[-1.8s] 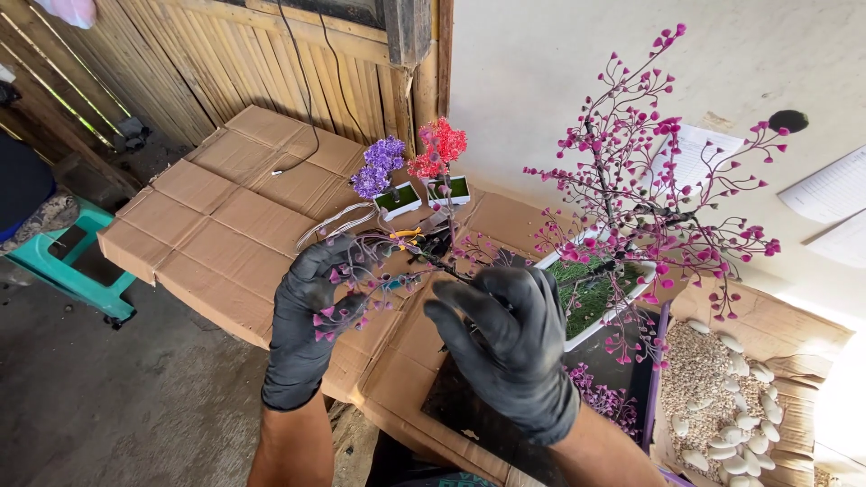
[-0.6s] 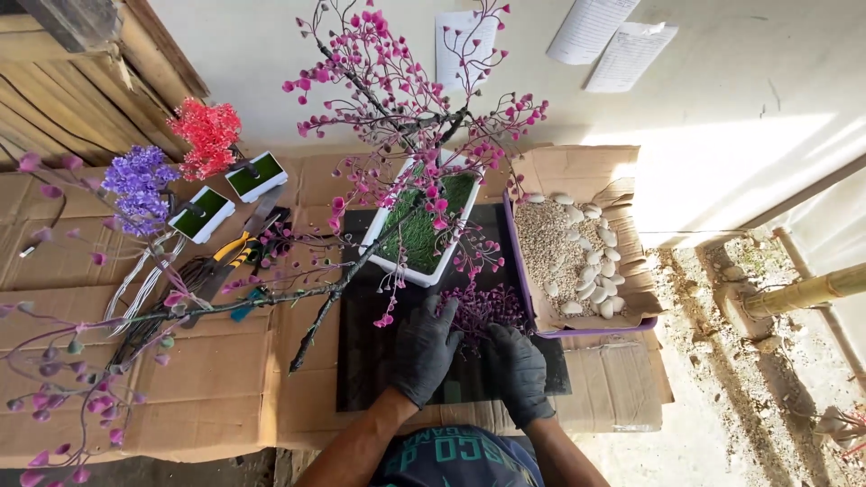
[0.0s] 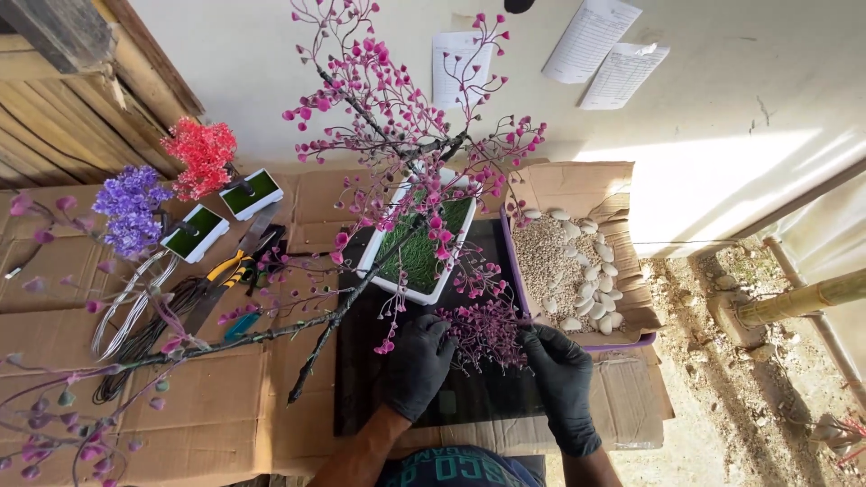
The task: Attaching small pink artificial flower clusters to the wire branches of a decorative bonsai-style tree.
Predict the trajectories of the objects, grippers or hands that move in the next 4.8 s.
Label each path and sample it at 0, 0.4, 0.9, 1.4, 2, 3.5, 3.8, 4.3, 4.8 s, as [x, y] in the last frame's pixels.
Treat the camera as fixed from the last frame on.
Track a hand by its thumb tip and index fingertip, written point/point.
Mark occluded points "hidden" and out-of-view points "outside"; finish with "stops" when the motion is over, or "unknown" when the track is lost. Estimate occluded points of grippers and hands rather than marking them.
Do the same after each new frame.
pink flower sprig: hidden hidden [526, 280] [516, 335] [503, 400] [227, 244] [226, 231] [226, 232] [87, 266]
bunch of pink flower sprigs: [484, 333] [488, 316] [501, 332] [460, 342] stops
left hand: [457, 337]/[450, 323] [487, 318]/[482, 296] [490, 330]/[489, 311] [515, 348]/[518, 320] [501, 401]/[498, 388] [189, 356]/[166, 332] [199, 339]/[179, 314] [219, 314]/[207, 297] [214, 318]/[203, 301]
right hand: [522, 336]/[525, 324] [509, 315]/[511, 313] [550, 319]/[551, 314] [531, 362]/[526, 353] [503, 387]/[502, 379] [296, 335]/[289, 330] [279, 290]/[279, 287] [259, 283]/[262, 281] [238, 334]/[230, 308]

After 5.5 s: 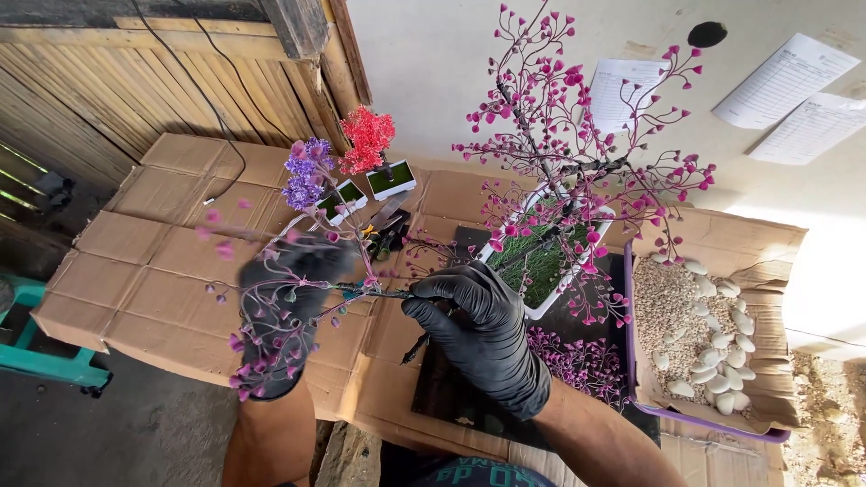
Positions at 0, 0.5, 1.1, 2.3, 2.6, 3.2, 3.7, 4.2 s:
pink flower sprig: [268, 238] [331, 231] [338, 236] [331, 231] stops
left hand: [348, 297]/[345, 280] [347, 310]/[344, 293] [365, 280]/[362, 259] [356, 291]/[353, 265] [375, 296]/[359, 272] [391, 290]/[385, 272] [387, 293]/[385, 286] [397, 290]/[396, 283]

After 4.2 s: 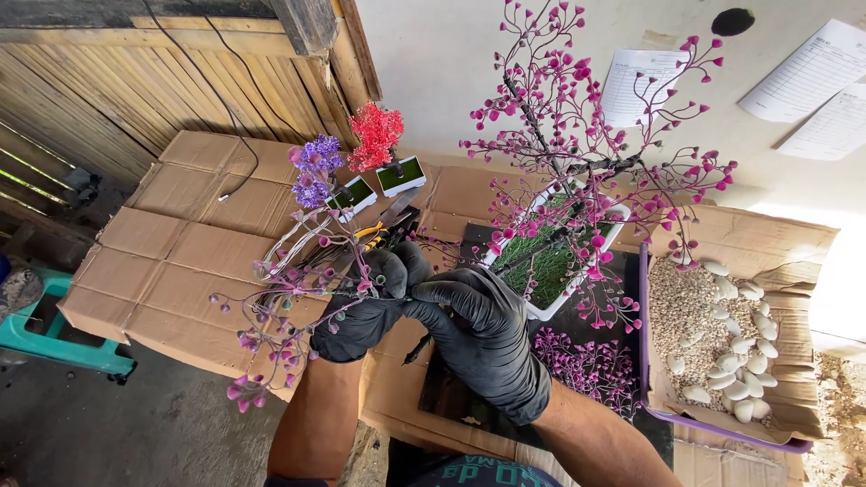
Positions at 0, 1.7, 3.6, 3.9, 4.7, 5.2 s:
pink flower sprig: hidden hidden [638, 317] [620, 346] [543, 438] [501, 401]
left hand: [403, 287]/[402, 280] [382, 299]/[404, 288] unknown

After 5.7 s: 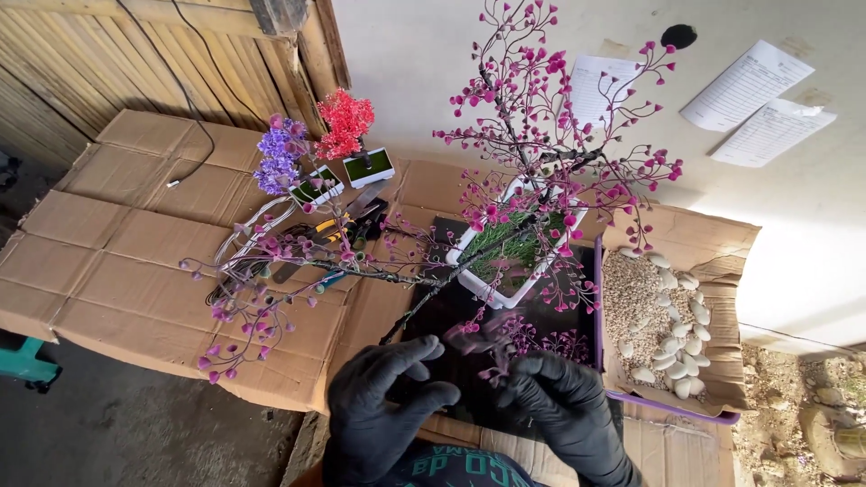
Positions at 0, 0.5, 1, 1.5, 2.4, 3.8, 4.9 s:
pink flower sprig: [490, 345] [447, 291] [446, 286] [463, 311] [420, 209] [426, 211] [384, 270]
left hand: [458, 394]/[431, 342] [458, 350]/[456, 330] [444, 323]/[439, 318] [457, 358]/[449, 347] [396, 286]/[395, 281] [393, 282]/[390, 269] [400, 286]/[392, 279]
right hand: [518, 388]/[516, 371] [476, 351]/[469, 340] [485, 335]/[488, 323] [462, 367]/[462, 348] [401, 276]/[402, 267] [393, 268]/[402, 253] [393, 287]/[393, 275]

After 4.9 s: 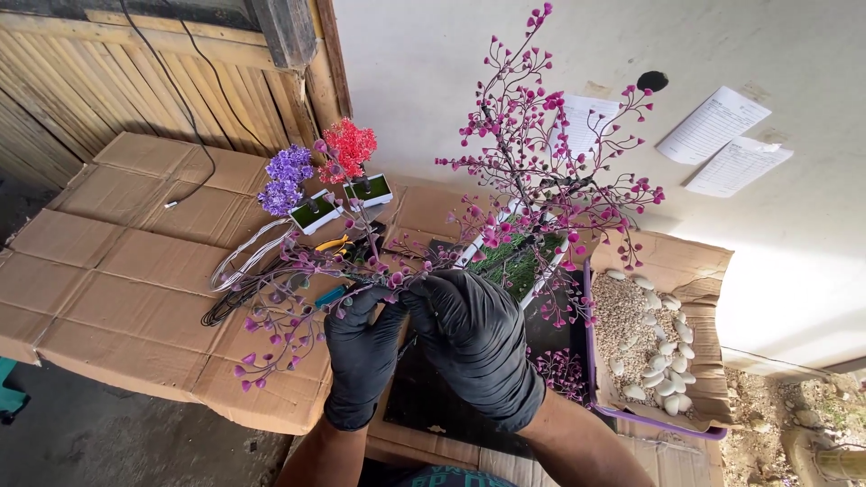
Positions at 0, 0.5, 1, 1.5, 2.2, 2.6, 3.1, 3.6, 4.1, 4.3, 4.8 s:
pink flower sprig: [401, 280] [425, 283] [426, 235] [438, 242] [451, 229] stops
left hand: [410, 297]/[403, 291] [413, 295]/[413, 283] [408, 298]/[408, 287] [409, 299]/[410, 288] [380, 306]/[382, 292] [419, 395]/[420, 383] [522, 433]/[523, 387] [529, 409]/[518, 400] [547, 388]/[552, 374] [545, 394]/[553, 374] [552, 389]/[551, 383]
right hand: [415, 293]/[415, 281] [415, 297]/[428, 291] [415, 294]/[417, 286] [411, 295]/[416, 290] [453, 401]/[459, 395] [513, 463]/[523, 432] [533, 422]/[528, 407] [553, 395]/[552, 378] [557, 416]/[558, 388] [558, 420]/[567, 393] [574, 393]/[589, 364]

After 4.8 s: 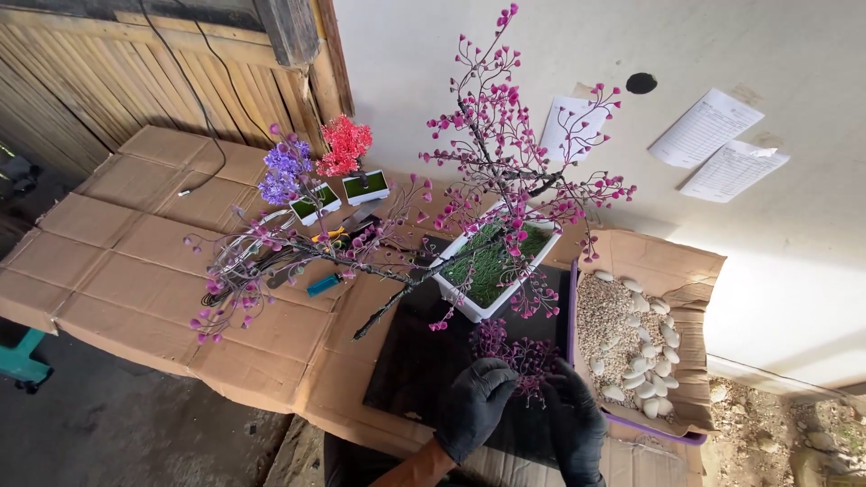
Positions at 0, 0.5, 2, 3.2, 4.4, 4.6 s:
pink flower sprig: hidden [485, 374] [486, 428] [490, 371] [549, 379] [534, 362]
pink flower sprig: hidden hidden [459, 425] [431, 347] [455, 379] [458, 376]
left hand: [515, 379]/[515, 373] [476, 383]/[479, 376] [404, 423]/[395, 398] [426, 375]/[447, 382] [454, 390]/[445, 372] [456, 399]/[440, 350]
right hand: [542, 386]/[558, 359] [510, 398]/[504, 379] [524, 426]/[523, 416] [513, 402]/[525, 390] [551, 416]/[552, 408] [525, 412]/[528, 403]

